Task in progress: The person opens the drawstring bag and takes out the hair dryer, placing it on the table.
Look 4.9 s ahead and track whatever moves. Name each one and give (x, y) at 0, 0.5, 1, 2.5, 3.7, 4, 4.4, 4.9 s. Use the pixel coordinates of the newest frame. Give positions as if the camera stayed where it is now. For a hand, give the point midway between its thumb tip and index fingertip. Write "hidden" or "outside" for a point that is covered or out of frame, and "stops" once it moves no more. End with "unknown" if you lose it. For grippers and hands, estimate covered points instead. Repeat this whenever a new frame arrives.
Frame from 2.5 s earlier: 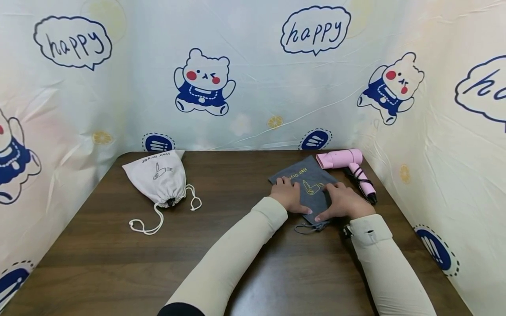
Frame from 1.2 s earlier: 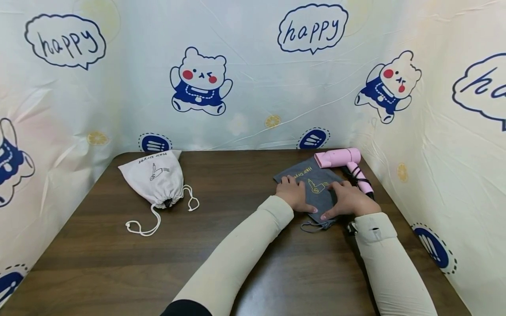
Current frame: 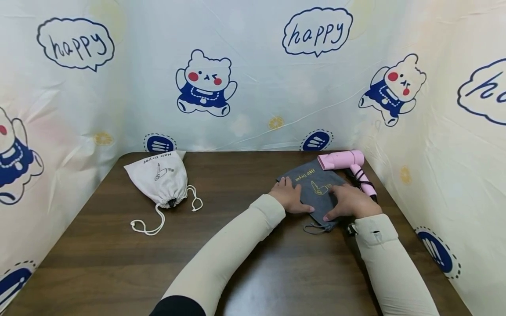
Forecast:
left hand: (299, 197) (279, 192) (263, 191) (209, 184) (170, 179) (165, 176) (159, 174) (157, 169)
right hand: (319, 204) (298, 195) (274, 192) (233, 200) (208, 204) (204, 202) (196, 202) (178, 198)

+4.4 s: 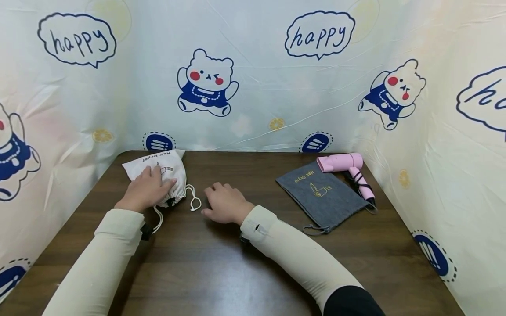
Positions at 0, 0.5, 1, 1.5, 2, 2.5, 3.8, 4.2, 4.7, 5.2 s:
white drawstring bag: (160, 176) (160, 176) (160, 176) (162, 175) (163, 175) (165, 178) (173, 185) (177, 187) (182, 189) (190, 193)
left hand: (158, 173) (156, 168) (152, 162) (151, 160) (153, 161) (156, 165) (164, 174) (164, 176) (166, 179) (173, 180)
right hand: (195, 202) (177, 197) (166, 202) (162, 204) (168, 206) (170, 208) (186, 215) (191, 216) (197, 220) (208, 223)

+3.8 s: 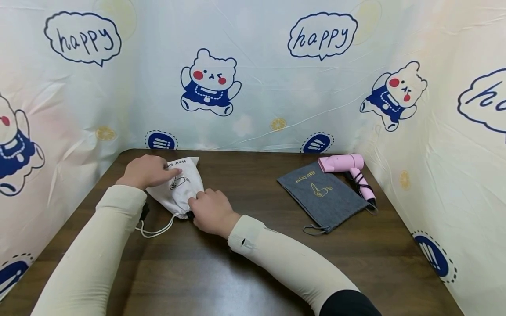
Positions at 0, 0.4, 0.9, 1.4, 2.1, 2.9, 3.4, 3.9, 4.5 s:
white drawstring bag: (176, 183) (179, 185) (184, 188) (193, 191) (202, 194) (214, 196) (220, 197) stops
left hand: (166, 172) (166, 175) (168, 178) (175, 178) (184, 182) (195, 185) (203, 186) (205, 187) (209, 203)
right hand: (188, 213) (193, 214) (199, 218) (210, 222) (220, 225) (230, 230) (237, 231) stops

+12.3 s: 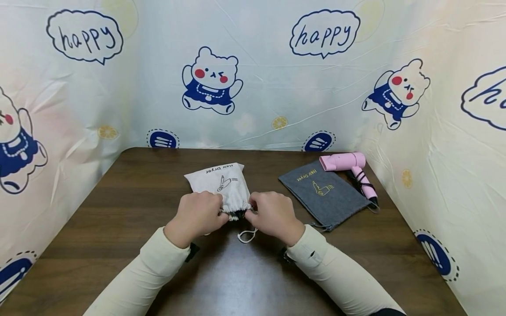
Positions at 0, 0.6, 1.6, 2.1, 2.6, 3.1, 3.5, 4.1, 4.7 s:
right hand: (243, 210) (245, 209) (248, 207) (249, 207) (250, 207) (251, 206) (253, 205) stops

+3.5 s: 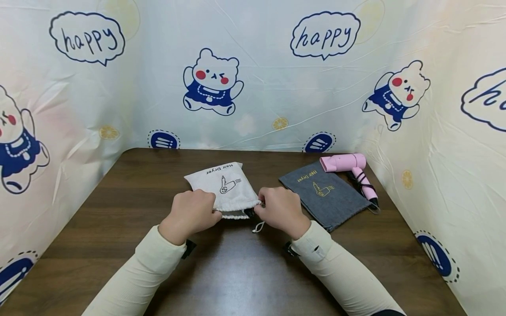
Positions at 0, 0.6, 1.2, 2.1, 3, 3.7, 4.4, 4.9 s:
left hand: (201, 214) (202, 215) (202, 215) (202, 214) (200, 214) (204, 217) (199, 223) (199, 224)

